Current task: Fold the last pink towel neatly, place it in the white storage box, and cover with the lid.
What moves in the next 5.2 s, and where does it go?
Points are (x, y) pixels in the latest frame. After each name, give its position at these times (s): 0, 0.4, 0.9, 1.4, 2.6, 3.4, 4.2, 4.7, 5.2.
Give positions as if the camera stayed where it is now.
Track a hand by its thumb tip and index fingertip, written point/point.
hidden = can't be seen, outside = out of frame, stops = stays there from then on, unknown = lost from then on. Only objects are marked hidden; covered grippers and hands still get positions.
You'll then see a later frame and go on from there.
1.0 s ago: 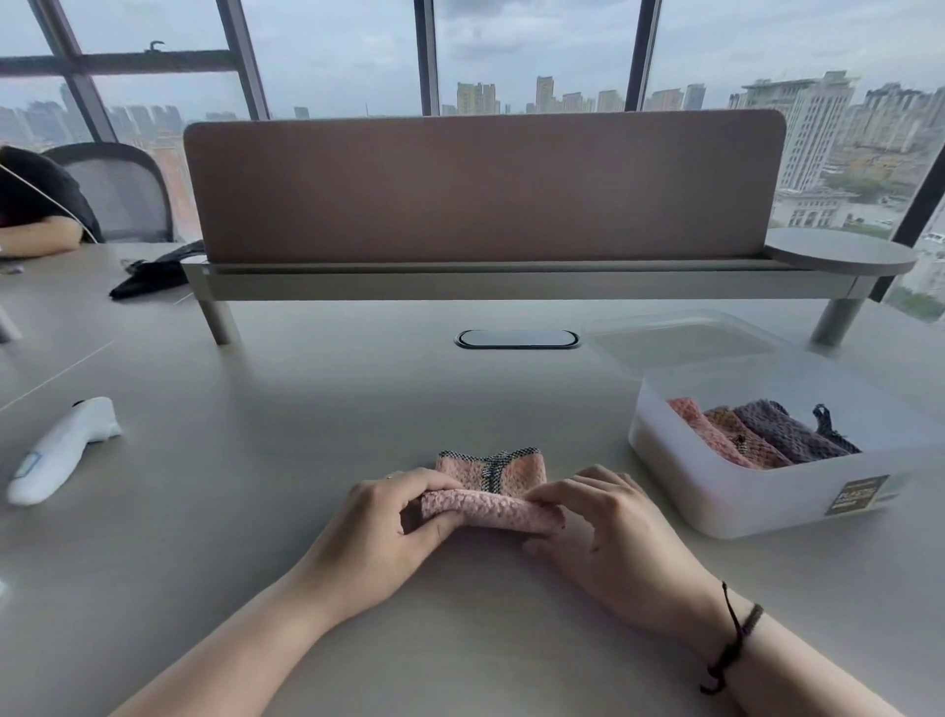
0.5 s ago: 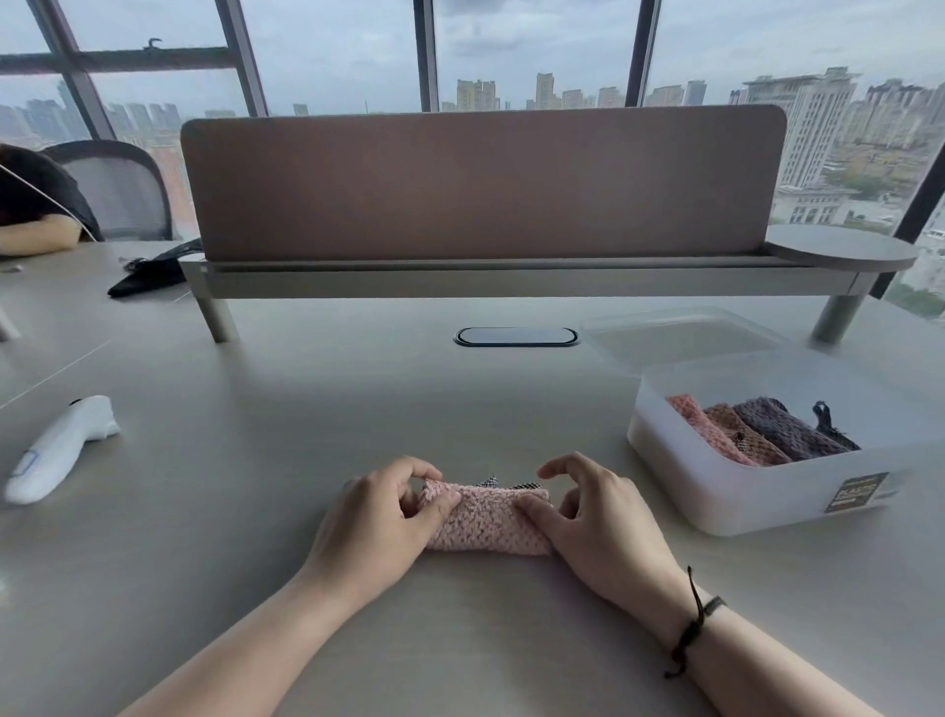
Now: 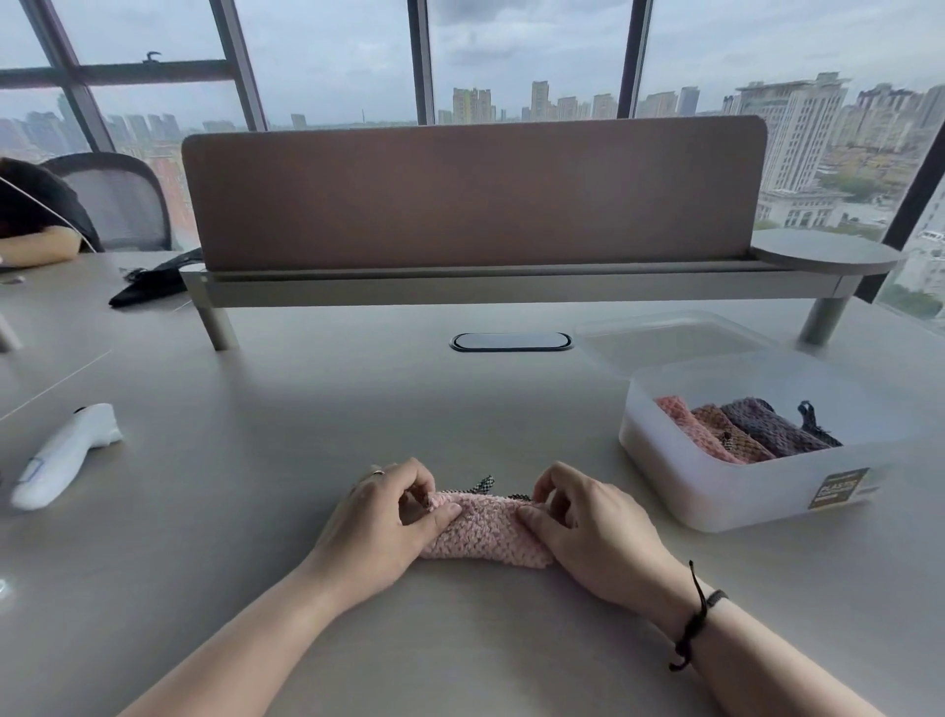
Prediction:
light pink knitted towel: (484, 529) (508, 516) (796, 394) (776, 428) (760, 427) (550, 445) (526, 459) (526, 459) hidden
translucent white storage box: (760, 446) (760, 446) (760, 446) (760, 446) (737, 472) (540, 492) (538, 492) (538, 492) (533, 503)
translucent box lid: (669, 344) (669, 344) (669, 344) (669, 344) (666, 344) (519, 355) (520, 362) (534, 404) (527, 431)
left hand: (456, 507)/(424, 503) (479, 470)/(452, 458) (723, 343)/(731, 317) (732, 401)/(734, 391) (695, 470)/(705, 433) (527, 469)/(516, 447) (445, 367)/(448, 382) (365, 351)/(431, 353) (419, 401)/(458, 401)
right hand: (516, 503)/(540, 497) (544, 518)/(569, 505) (789, 420)/(803, 411) (785, 438)/(781, 441) (743, 438)/(791, 450) (572, 460)/(578, 453) (606, 369)/(612, 362) (691, 344)/(619, 362) (630, 423)/(611, 377)

